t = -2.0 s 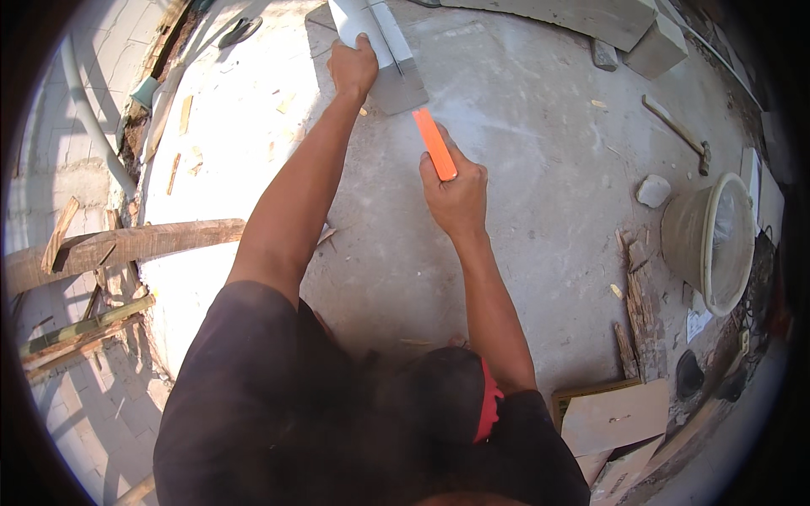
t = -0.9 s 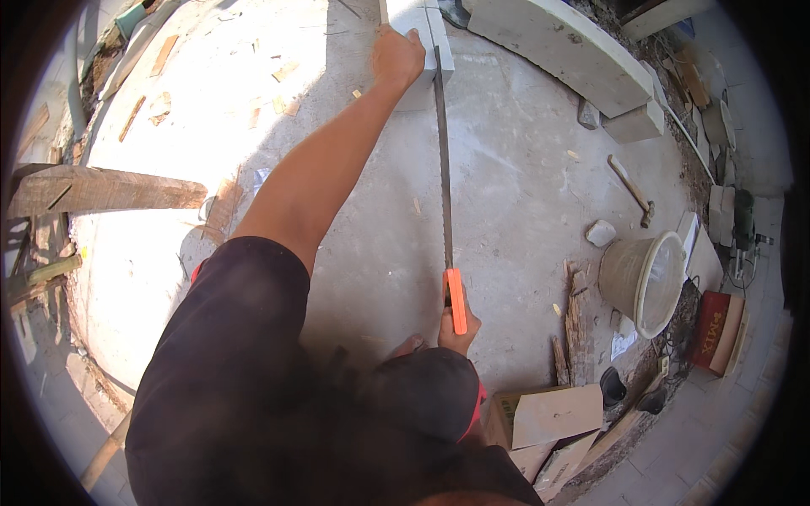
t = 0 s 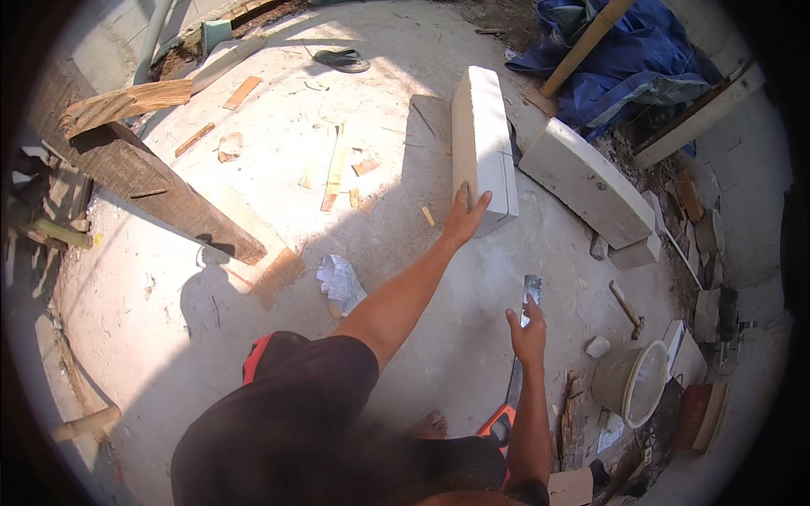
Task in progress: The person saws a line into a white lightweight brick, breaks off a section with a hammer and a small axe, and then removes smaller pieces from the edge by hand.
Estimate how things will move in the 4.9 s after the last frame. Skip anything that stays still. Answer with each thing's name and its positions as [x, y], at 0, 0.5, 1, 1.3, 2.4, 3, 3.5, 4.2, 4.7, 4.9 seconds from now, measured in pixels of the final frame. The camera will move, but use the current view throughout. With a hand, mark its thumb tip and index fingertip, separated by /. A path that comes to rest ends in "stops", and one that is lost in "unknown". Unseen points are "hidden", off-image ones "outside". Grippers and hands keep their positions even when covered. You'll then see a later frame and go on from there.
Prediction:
hand saw with orange handle: [516, 373] [516, 373] [516, 373] [516, 373] [530, 359] [691, 120] [636, 58] [619, 41] [634, 46] [684, 60]
white lightweight brick: [485, 149] [497, 164] [505, 299] [544, 308] [519, 113] [542, 102] [544, 109] stops
left hand: [489, 196]/[457, 184] [505, 237]/[469, 203] [481, 392]/[462, 344] [540, 289]/[501, 258] [536, 32]/[513, 42] [540, 60]/[509, 71] [538, 72]/[504, 81] [544, 84]/[511, 90] [541, 72]/[505, 83] [547, 76]/[512, 83]
right hand: [506, 318]/[528, 301] [504, 237]/[504, 228] [529, 403]/[518, 379] [614, 325]/[570, 298] [497, 440]/[504, 435] [747, 248]/[741, 217] [685, 96]/[677, 96] [651, 60]/[651, 71] [684, 70]/[677, 80] unknown

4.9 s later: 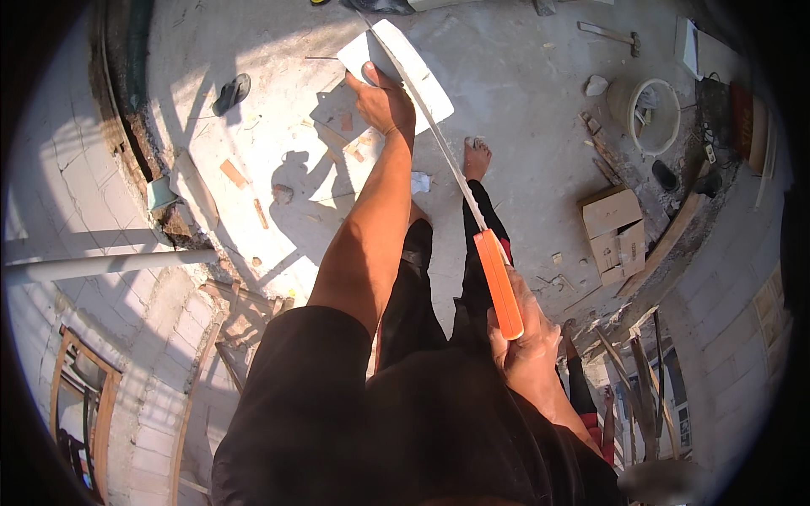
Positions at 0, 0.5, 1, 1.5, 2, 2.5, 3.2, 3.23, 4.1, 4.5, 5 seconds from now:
hand saw with orange handle: [462, 187] [437, 131] [416, 80] [419, 81] [424, 114] [448, 153] [446, 105] [444, 106] [469, 163] [469, 168] [449, 129]
white lightweight brick: [400, 73] [399, 73] [403, 62] [401, 58] [397, 72] [399, 78] [417, 68] stops
left hand: [371, 64]/[356, 74] [372, 62]/[354, 72] [375, 58]/[359, 70] [374, 51]/[360, 59] [369, 57]/[354, 66] [373, 61]/[359, 70] [383, 46]/[377, 67] [384, 45]/[381, 71] [380, 39]/[379, 65] [380, 39]/[373, 57] [373, 39]/[371, 65]
right hand: [490, 288]/[508, 243] [474, 242]/[486, 202] [450, 172]/[461, 134] [458, 186]/[470, 144] [453, 234]/[466, 191] [487, 267]/[499, 226] [489, 207]/[493, 171] [485, 208]/[492, 170] [505, 289]/[515, 253] [500, 283]/[514, 241] [492, 256]/[503, 224]

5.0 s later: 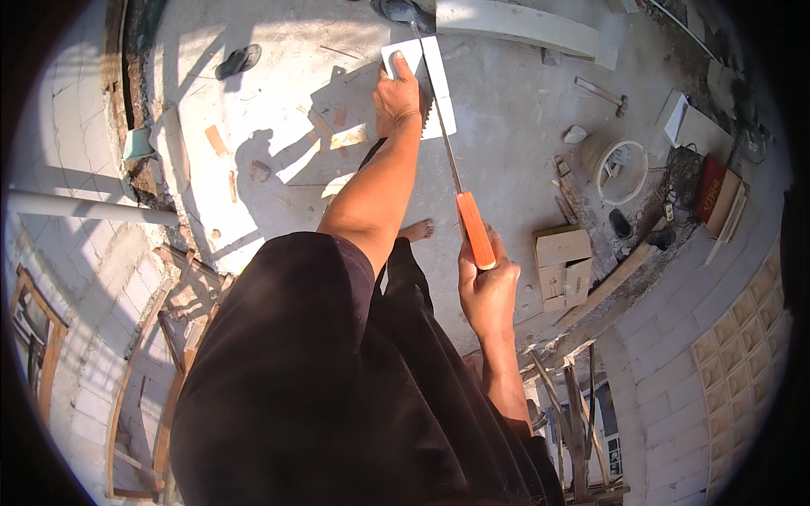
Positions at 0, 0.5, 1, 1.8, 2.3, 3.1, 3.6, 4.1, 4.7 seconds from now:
hand saw with orange handle: [448, 152] [446, 172] [458, 214] [460, 214] [454, 193] [451, 140] [444, 152] [449, 226] [445, 153]
right hand: [466, 264]/[478, 239] [459, 290]/[479, 252] [467, 316]/[486, 288] [480, 325]/[490, 298] [483, 315]/[495, 284] [445, 252]/[469, 218] [453, 266]/[467, 235] [447, 344]/[475, 307] [451, 270]/[467, 239]

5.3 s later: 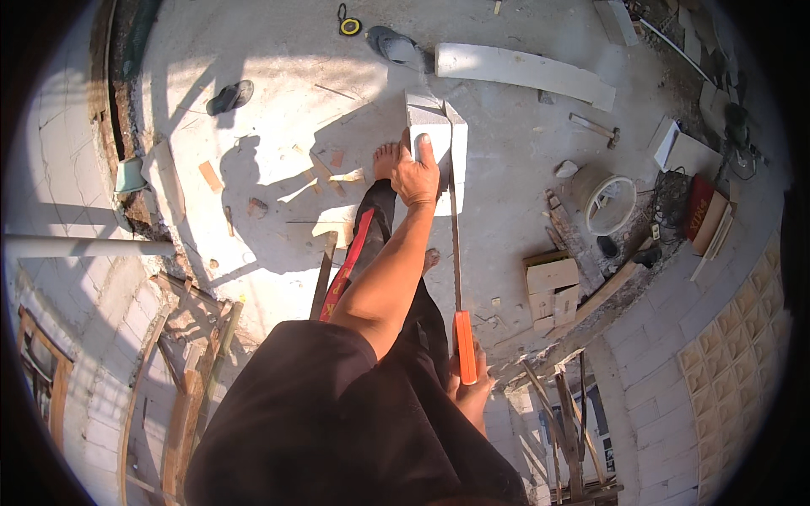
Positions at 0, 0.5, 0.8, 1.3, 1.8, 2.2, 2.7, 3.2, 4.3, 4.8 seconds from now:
hand saw with orange handle: [457, 259] [458, 290] [454, 274] [457, 317] [464, 288] [461, 272] [502, 352] [522, 278] [450, 261] [454, 279]
white lightweight brick: [439, 145] [439, 155] [435, 155] [435, 153] [436, 150] [446, 158] [439, 156] [427, 164] [433, 183] [429, 184]
left hand: [427, 135]/[411, 135] [424, 126]/[411, 130] [419, 125]/[406, 131] [423, 118]/[405, 126] [427, 115]/[408, 119] [436, 115]/[416, 122] [429, 121]/[399, 112] [406, 134]/[376, 150] [416, 229]/[413, 175] [411, 222]/[411, 187]
right hand: [456, 359]/[470, 335] [457, 382]/[479, 354] [450, 381]/[461, 354] [450, 393]/[470, 367] [451, 390]/[478, 356] [456, 363]/[472, 338] [480, 459]/[498, 440] [519, 342]/[508, 328] [465, 338]/[478, 331] [479, 354]/[492, 337]

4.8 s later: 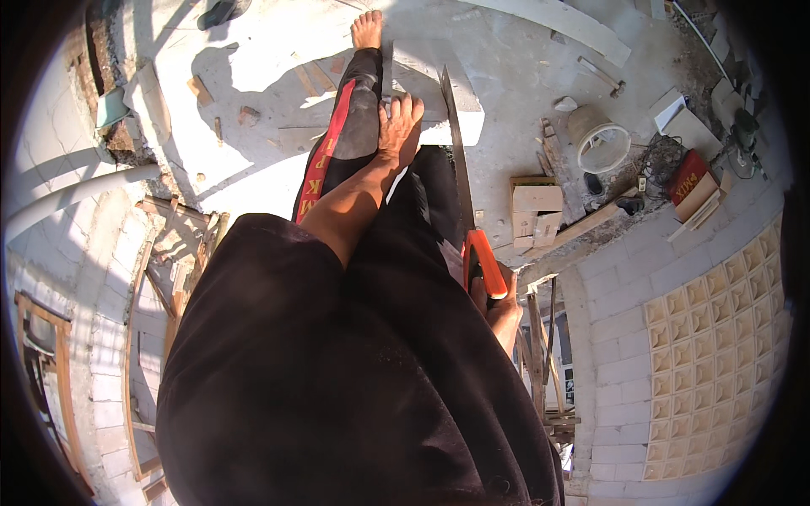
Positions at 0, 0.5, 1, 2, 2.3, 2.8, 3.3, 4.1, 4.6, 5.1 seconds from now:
hand saw with orange handle: [462, 190] [458, 141] [454, 118] [455, 149] [457, 153] [453, 129] [455, 96] [454, 98] [449, 116] [459, 163]
right hand: [481, 259]/[491, 245] [481, 204]/[485, 204] [469, 176]/[479, 183] [474, 195]/[480, 201] [476, 206]/[486, 201] [475, 178]/[483, 177] [469, 145]/[478, 152] [469, 152]/[478, 163] [470, 179]/[482, 179] [480, 230]/[491, 216]

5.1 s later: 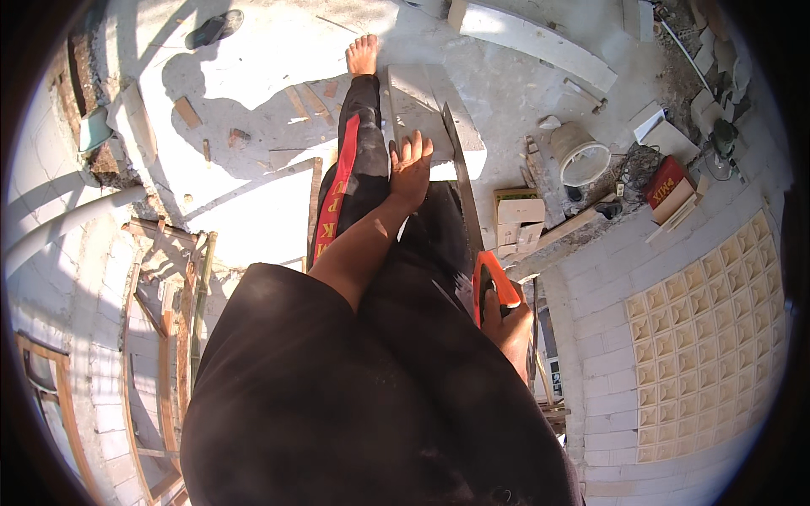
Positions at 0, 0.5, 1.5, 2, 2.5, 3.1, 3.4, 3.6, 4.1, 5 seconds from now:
hand saw with orange handle: [468, 213] [462, 176] [564, 223] [490, 233] [474, 199] [522, 205] [498, 220] [509, 230] [469, 189] [447, 177]
white lightweight brick: [434, 123] [436, 124] [433, 128] [435, 129] [435, 131] [436, 137] [437, 139] [437, 139] [431, 137] [430, 128]
left hand: [422, 162]/[424, 142] [426, 173]/[429, 142] [408, 156]/[383, 120] [406, 149]/[397, 158] [410, 141]/[421, 138] [404, 147]/[414, 142] [399, 150]/[407, 142] [401, 152]/[407, 141] [405, 151]/[411, 145] [410, 135]/[409, 136]
right hand: [489, 273]/[496, 258] [483, 229]/[489, 230] [550, 321]/[571, 290] [536, 276]/[532, 246] [549, 255]/[539, 225] [584, 274]/[578, 249] [561, 280]/[554, 257] [562, 281]/[556, 258] [536, 235]/[529, 207] [510, 214]/[500, 190]

